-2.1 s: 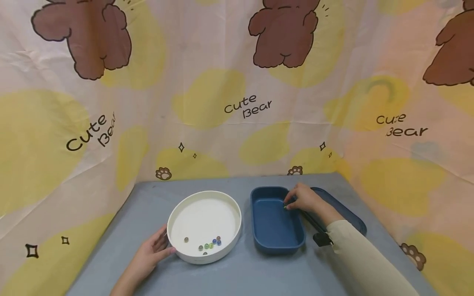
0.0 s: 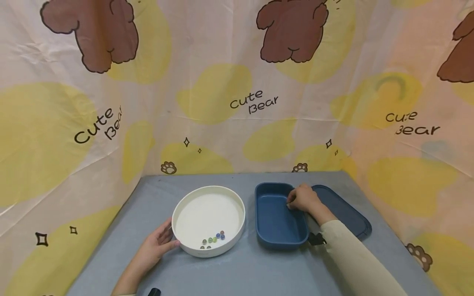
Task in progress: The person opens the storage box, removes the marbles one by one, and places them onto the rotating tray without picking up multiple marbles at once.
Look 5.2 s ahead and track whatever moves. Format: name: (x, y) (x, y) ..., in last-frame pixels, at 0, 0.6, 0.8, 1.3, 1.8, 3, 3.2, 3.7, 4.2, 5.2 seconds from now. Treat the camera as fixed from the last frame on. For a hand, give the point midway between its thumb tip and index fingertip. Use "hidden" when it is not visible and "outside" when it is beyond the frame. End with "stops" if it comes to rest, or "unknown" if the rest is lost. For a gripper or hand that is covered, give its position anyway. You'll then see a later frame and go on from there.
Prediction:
yellow-green glass marble: (289, 206) (291, 201) (292, 197) (284, 193) (265, 195) (217, 206) (215, 203) (211, 238) stops
right hand: (286, 206) (287, 200) (289, 198) (281, 193) (260, 194) (216, 204) (212, 202) (220, 196) (258, 189) (285, 200)

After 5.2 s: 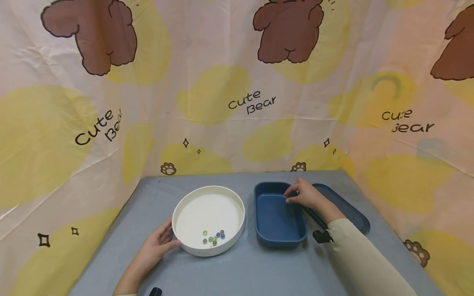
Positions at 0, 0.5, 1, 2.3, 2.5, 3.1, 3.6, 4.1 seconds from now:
dark glass marble: hidden hidden hidden (292, 194) (291, 193) (275, 194) (260, 195) (236, 194)
right hand: (284, 199) (284, 203) (286, 205) (290, 195) (288, 194) (273, 196) (257, 195) (233, 197)

